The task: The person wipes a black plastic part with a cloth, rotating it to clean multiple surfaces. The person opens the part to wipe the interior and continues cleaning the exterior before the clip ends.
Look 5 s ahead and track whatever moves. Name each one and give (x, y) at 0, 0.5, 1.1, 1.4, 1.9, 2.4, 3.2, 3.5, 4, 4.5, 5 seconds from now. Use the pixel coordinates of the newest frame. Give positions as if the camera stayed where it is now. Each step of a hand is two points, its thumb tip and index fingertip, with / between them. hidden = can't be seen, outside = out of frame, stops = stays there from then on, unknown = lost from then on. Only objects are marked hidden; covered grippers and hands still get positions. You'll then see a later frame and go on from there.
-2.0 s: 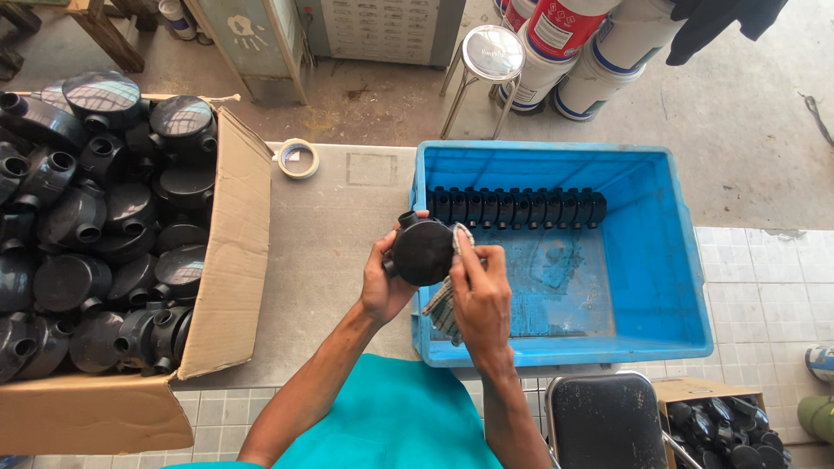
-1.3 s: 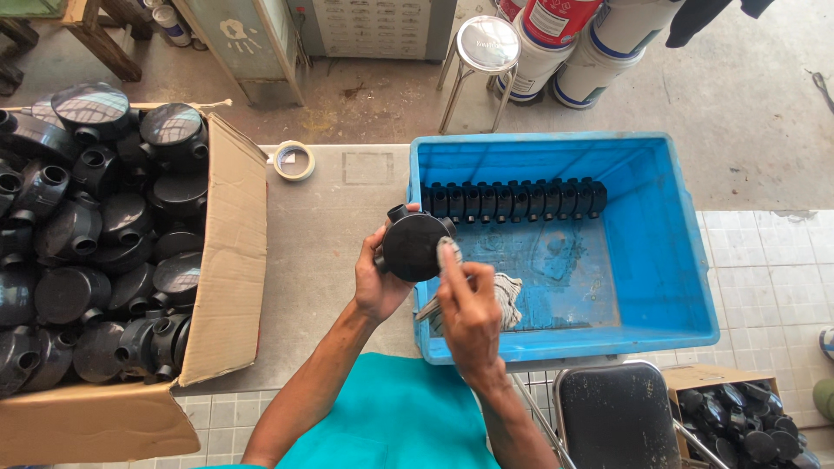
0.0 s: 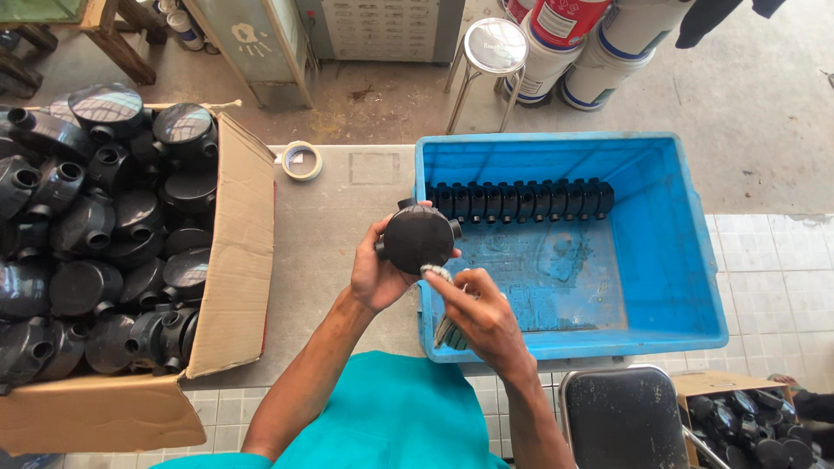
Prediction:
round black plastic junction box with hinged lid: (418, 240) (428, 252) (430, 255) (434, 248) (427, 249) (424, 242) (430, 237) (419, 240) (420, 232) (414, 239) (402, 227)
checkered cloth: (448, 317) (518, 273) (488, 281) (442, 292) (457, 294) (432, 286) (474, 271) (433, 298) (412, 276) (428, 291) (421, 303)
left hand: (390, 221)/(434, 207) (405, 231)/(444, 221) (403, 236)/(443, 220) (408, 235)/(437, 216) (398, 231)/(439, 214) (394, 228)/(425, 207) (401, 229)/(431, 207) (391, 224)/(424, 203) (391, 221)/(422, 201) (388, 228)/(420, 206) (373, 206)/(407, 201)
right hand: (446, 302)/(430, 283) (457, 278)/(442, 259) (468, 272)/(458, 247) (431, 287)/(414, 265) (465, 265)/(454, 240) (418, 293)/(400, 272) (425, 276)/(409, 251) (448, 267)/(443, 238) (411, 282)/(394, 259) (436, 250)/(424, 223) (432, 284)/(423, 257)

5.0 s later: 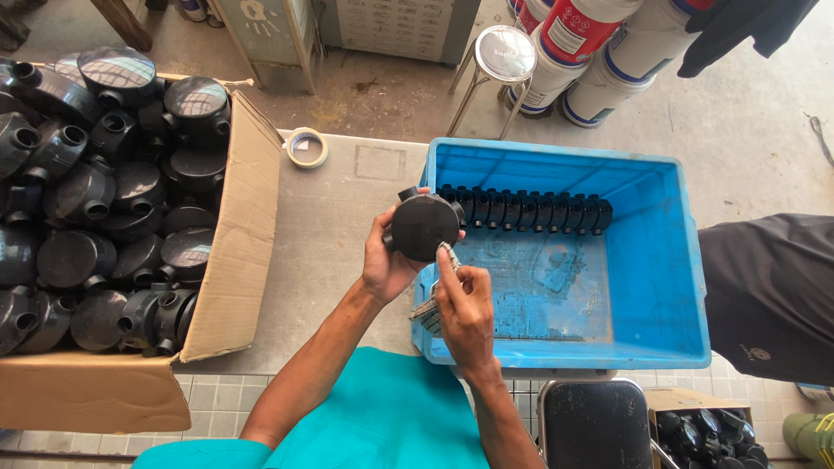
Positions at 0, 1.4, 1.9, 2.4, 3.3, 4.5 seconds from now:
round black plastic junction box with hinged lid: (425, 228) (400, 234) (405, 236) (412, 239) (432, 250) (440, 266)
checkered cloth: (433, 305) (443, 323) (421, 322) (437, 305) (411, 327) (411, 327)
left hand: (398, 204)/(432, 202) (372, 223)/(405, 201) (378, 218)/(417, 210) (384, 222)/(422, 216) (398, 230)/(421, 228) (442, 285)/(447, 250)
right hand: (445, 287)/(440, 260) (459, 307)/(449, 283) (412, 313)/(401, 306) (372, 320)/(367, 312) (419, 299)/(466, 232) (421, 297)/(456, 249)

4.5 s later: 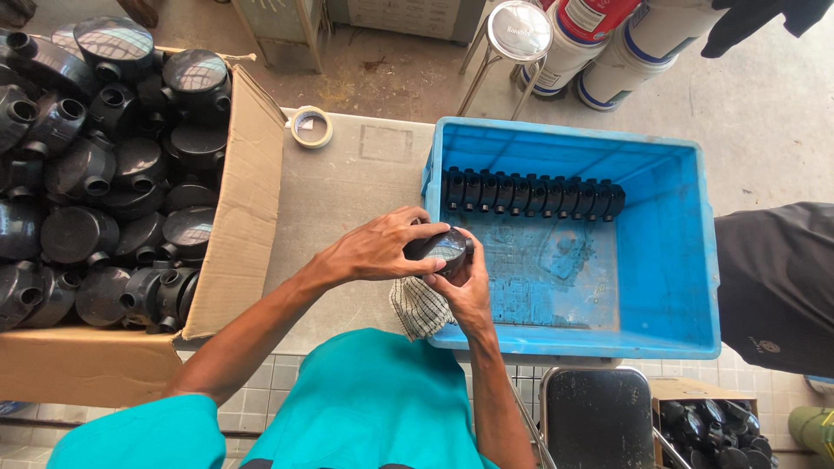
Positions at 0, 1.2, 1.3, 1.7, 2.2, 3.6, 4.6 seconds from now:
round black plastic junction box with hinged lid: (442, 250) (428, 258) (425, 261) (426, 276) (426, 280) (423, 275) (428, 266)
left hand: (442, 270)/(449, 234) (449, 217)/(440, 220) (450, 203)/(435, 222) (446, 167)/(433, 199) (447, 171)/(441, 197) (392, 198)/(446, 207) (414, 231)/(437, 221)
right hand: (422, 282)/(459, 233) (420, 295)/(453, 243) (417, 303)/(449, 242) (429, 327)/(448, 242) (428, 332)/(447, 243) (443, 290)/(448, 245) (450, 267)/(441, 249)

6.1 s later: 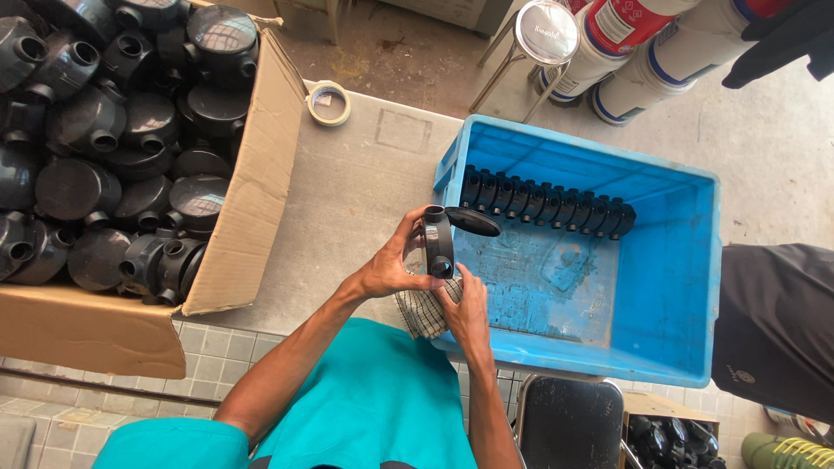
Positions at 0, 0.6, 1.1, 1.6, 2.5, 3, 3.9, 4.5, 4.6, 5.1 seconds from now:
round black plastic junction box with hinged lid: (439, 242) (444, 244) (437, 233) (457, 261) (462, 261) (465, 263) (477, 270) stops
checkered cloth: (425, 309) (442, 297) (459, 314) (507, 318) (496, 318) (499, 319) (505, 319) (510, 319) (506, 318) (516, 318)
left hand: (443, 294)/(438, 213) (446, 299)/(442, 215) (442, 285)/(438, 203) (460, 308)/(466, 230) (463, 304)/(477, 232) (468, 301)/(480, 233) (479, 313)/(492, 241) (482, 313)/(497, 242) (482, 314)/(493, 239) (476, 319)/(493, 241)
right hand: (437, 295)/(459, 271) (413, 280)/(406, 260) (456, 298)/(462, 283) (506, 298)/(512, 279) (493, 302)/(492, 275) (496, 301)/(494, 272) (512, 287)/(512, 266) (517, 276)/(512, 256) (512, 281)/(512, 262) (508, 287)/(503, 273)

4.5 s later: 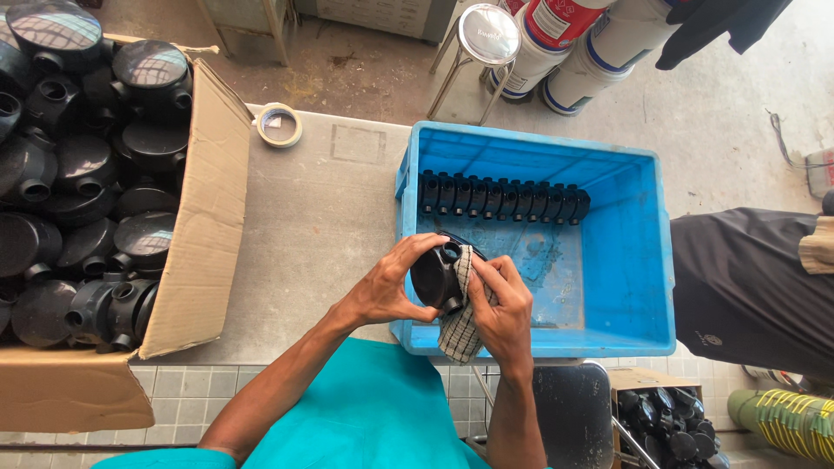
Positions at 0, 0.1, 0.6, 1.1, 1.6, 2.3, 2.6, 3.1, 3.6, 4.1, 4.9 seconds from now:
left hand: (445, 316)/(450, 246) (445, 317)/(447, 243) (440, 323)/(447, 245) (437, 323)/(451, 251) (436, 328)/(447, 251) (444, 313)/(452, 245) (443, 318)/(454, 249) (443, 326)/(455, 253) (436, 325)/(449, 250) (428, 332)/(442, 256) (443, 321)/(451, 251)
right hand: (473, 275)/(466, 257) (470, 281)/(467, 263) (465, 288)/(459, 274) (461, 290)/(449, 277) (472, 277)/(466, 260) (471, 276)/(467, 265) (458, 285)/(452, 272) (459, 282)/(456, 274) (463, 286)/(456, 276) (472, 281)/(464, 273) (455, 287)/(451, 271)

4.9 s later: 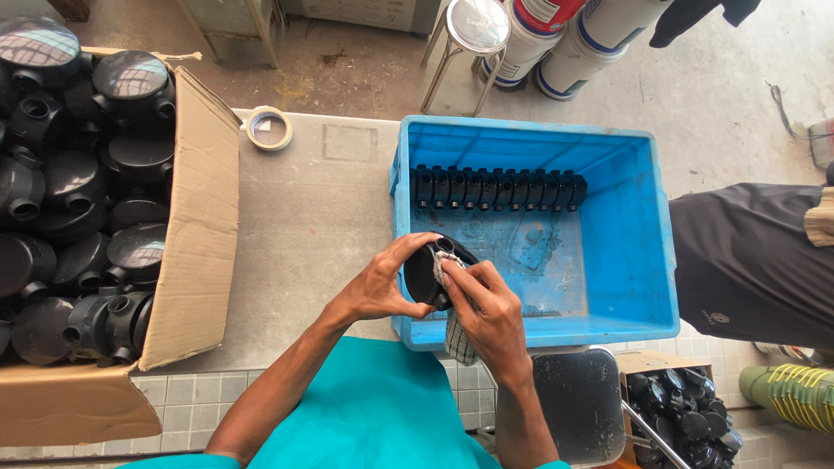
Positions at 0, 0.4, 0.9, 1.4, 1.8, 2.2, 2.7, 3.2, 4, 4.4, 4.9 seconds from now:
round black plastic junction box with hinged lid: (429, 272) (429, 274) (430, 276) (431, 272) (430, 269) (429, 270) (428, 272) (427, 273) (429, 242) (428, 237) (428, 235)
checkered cloth: (457, 320) (461, 317) (464, 313) (461, 317) (461, 319) (472, 318) (478, 317) (475, 315) (430, 304) (428, 297) (439, 295)
left hand: (438, 316)/(442, 245) (431, 319)/(435, 243) (428, 326)/(435, 245) (435, 315)/(443, 242) (435, 315)/(439, 238) (434, 316)/(438, 243) (430, 315)/(439, 247) (429, 314)/(439, 247) (429, 285)/(413, 215) (415, 242)/(412, 214) (414, 251)/(405, 216)
right hand: (447, 281)/(442, 266) (455, 277)/(447, 265) (462, 272)/(454, 262) (462, 265)/(457, 255) (452, 279)/(449, 268) (451, 284)/(445, 276) (454, 289)/(445, 286) (458, 288)/(444, 285) (437, 289)/(461, 270) (441, 284)/(453, 269) (450, 279)/(453, 267)

